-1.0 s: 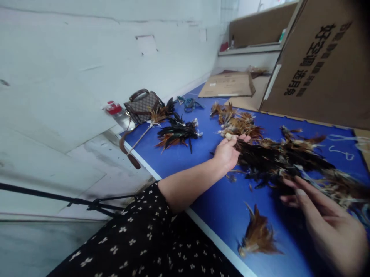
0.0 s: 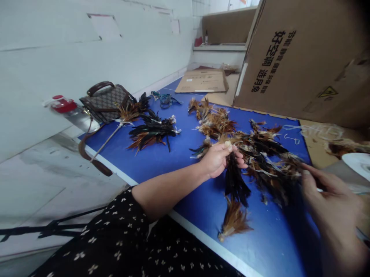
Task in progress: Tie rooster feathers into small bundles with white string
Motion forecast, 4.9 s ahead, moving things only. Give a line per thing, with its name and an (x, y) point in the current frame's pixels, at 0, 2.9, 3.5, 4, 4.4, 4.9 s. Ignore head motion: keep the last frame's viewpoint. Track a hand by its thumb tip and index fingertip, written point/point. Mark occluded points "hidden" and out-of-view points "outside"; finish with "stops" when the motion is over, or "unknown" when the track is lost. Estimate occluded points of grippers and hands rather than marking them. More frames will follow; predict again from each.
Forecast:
black feather bundle: (234, 174) (225, 183) (222, 185) (223, 176) (222, 176) (223, 183)
white string: hidden hidden (249, 164) (246, 164) (242, 170) (240, 182)
left hand: (236, 146)/(236, 150) (244, 156)/(240, 163) (256, 159)/(247, 165) (240, 146)/(234, 152) (238, 148)/(234, 153) (250, 156)/(241, 162)
right hand: (303, 173)/(301, 165) (341, 179)/(346, 183) (251, 172)/(252, 172) (260, 175)/(260, 177) (309, 177)/(312, 179) (263, 172)/(263, 171)

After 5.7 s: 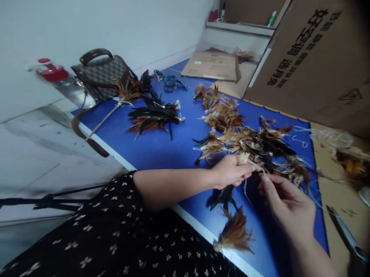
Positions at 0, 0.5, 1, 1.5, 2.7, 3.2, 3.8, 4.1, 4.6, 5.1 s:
white string: (246, 185) (248, 185) (251, 197) (250, 180) (255, 181) (258, 179) (251, 183) (253, 179) (256, 176) (254, 175)
left hand: (259, 167)/(259, 172) (270, 167)/(264, 170) (275, 177)/(256, 179) (272, 171)/(256, 173) (261, 179)/(260, 179) (261, 178)/(253, 181) (258, 173)/(249, 181) (265, 176)/(250, 178) (262, 173)/(248, 175) (262, 173)/(250, 177)
right hand: (263, 179)/(261, 177) (258, 178)/(256, 181) (266, 178)/(269, 172) (256, 182)/(254, 178) unknown

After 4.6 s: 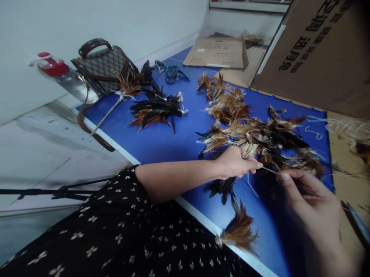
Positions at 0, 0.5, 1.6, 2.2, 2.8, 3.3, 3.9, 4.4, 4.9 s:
black feather bundle: (230, 180) (229, 182) (228, 182) (234, 180) (234, 181) (236, 174) (233, 170) (235, 182) (233, 184)
white string: (264, 169) (262, 168) (260, 176) (264, 166) (266, 171) (263, 168) (262, 163) (266, 167) (269, 173)
left hand: (271, 167)/(255, 169) (271, 167)/(257, 171) (271, 175)/(260, 174) (277, 166)/(262, 166) (275, 171)/(276, 157) (278, 164)/(266, 142) (272, 152)/(258, 136) (283, 171)/(270, 155) (281, 173)/(266, 157)
right hand: (278, 173)/(278, 175) (266, 175)/(263, 175) (266, 171)/(264, 169) (263, 170)/(263, 170) (265, 169)/(263, 173) (263, 170)/(262, 173) (269, 172)/(269, 171) unknown

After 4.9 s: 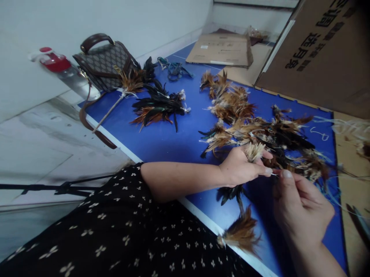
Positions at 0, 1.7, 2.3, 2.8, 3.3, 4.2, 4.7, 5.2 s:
black feather bundle: (236, 185) (232, 160) (235, 180) (243, 188) (239, 191) (237, 195) (234, 192) (237, 190)
white string: (274, 175) (265, 140) (259, 180) (278, 185) (270, 198) (267, 207) (265, 211) (268, 200)
left hand: (287, 175)/(270, 158) (271, 133)/(255, 140) (295, 177)/(271, 172) (298, 167)/(280, 170) (299, 189)/(274, 187) (295, 202)/(271, 193) (297, 212)/(268, 200) (303, 182)/(274, 188)
right hand: (283, 173)/(274, 175) (263, 208)/(261, 196) (285, 183)/(298, 167) (292, 175)/(287, 166) (279, 185)/(277, 165) (277, 188)/(272, 164) (279, 192)/(270, 180) (280, 180)/(277, 162)

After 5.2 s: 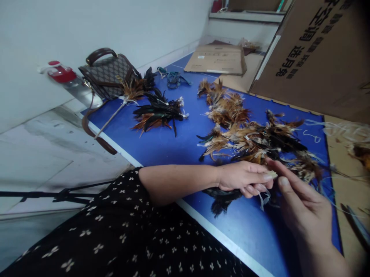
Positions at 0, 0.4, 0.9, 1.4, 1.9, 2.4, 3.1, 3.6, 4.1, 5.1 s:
black feather bundle: (234, 192) (231, 186) (229, 182) (225, 184) (224, 184) (225, 182) (226, 182) (228, 174) (235, 178) (235, 178)
white string: (262, 200) (260, 189) (266, 178) (265, 189) (267, 178) (259, 185) (247, 195) (251, 178) (262, 179) (267, 179)
left hand: (293, 181)/(268, 188) (286, 170)/(263, 178) (285, 174)/(262, 179) (280, 178)/(261, 182) (274, 173)/(256, 178) (275, 168)/(254, 175) (273, 166)/(257, 173) (262, 157)/(258, 167) (267, 175)/(256, 180) (264, 179)/(250, 182)
right hand: (274, 181)/(271, 163) (269, 182)/(268, 164) (279, 177)/(278, 177) (283, 176)/(281, 172) (285, 178)/(283, 170) unknown

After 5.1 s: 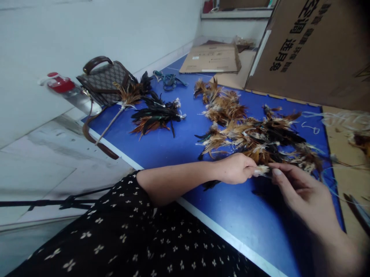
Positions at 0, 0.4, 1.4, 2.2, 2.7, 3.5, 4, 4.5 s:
black feather bundle: (234, 174) (247, 189) (243, 165) (240, 166) (242, 164) (244, 170) (244, 170) (242, 178)
white string: (266, 173) (270, 189) (265, 170) (261, 172) (262, 170) (263, 169) (264, 165) (261, 161)
left hand: (263, 174)/(250, 177) (269, 198)/(260, 196) (259, 166)/(260, 167) (249, 172)/(255, 174) (252, 168)/(256, 174) (266, 169)/(259, 177) (263, 170)/(263, 174) (252, 148)/(251, 147)
right hand: (271, 172)/(268, 167) (270, 180)/(269, 177) (266, 179)/(266, 189) (262, 180)/(261, 185) (260, 179)/(260, 185) (265, 170)/(261, 173) (265, 167)/(263, 170) (274, 167)/(271, 164)

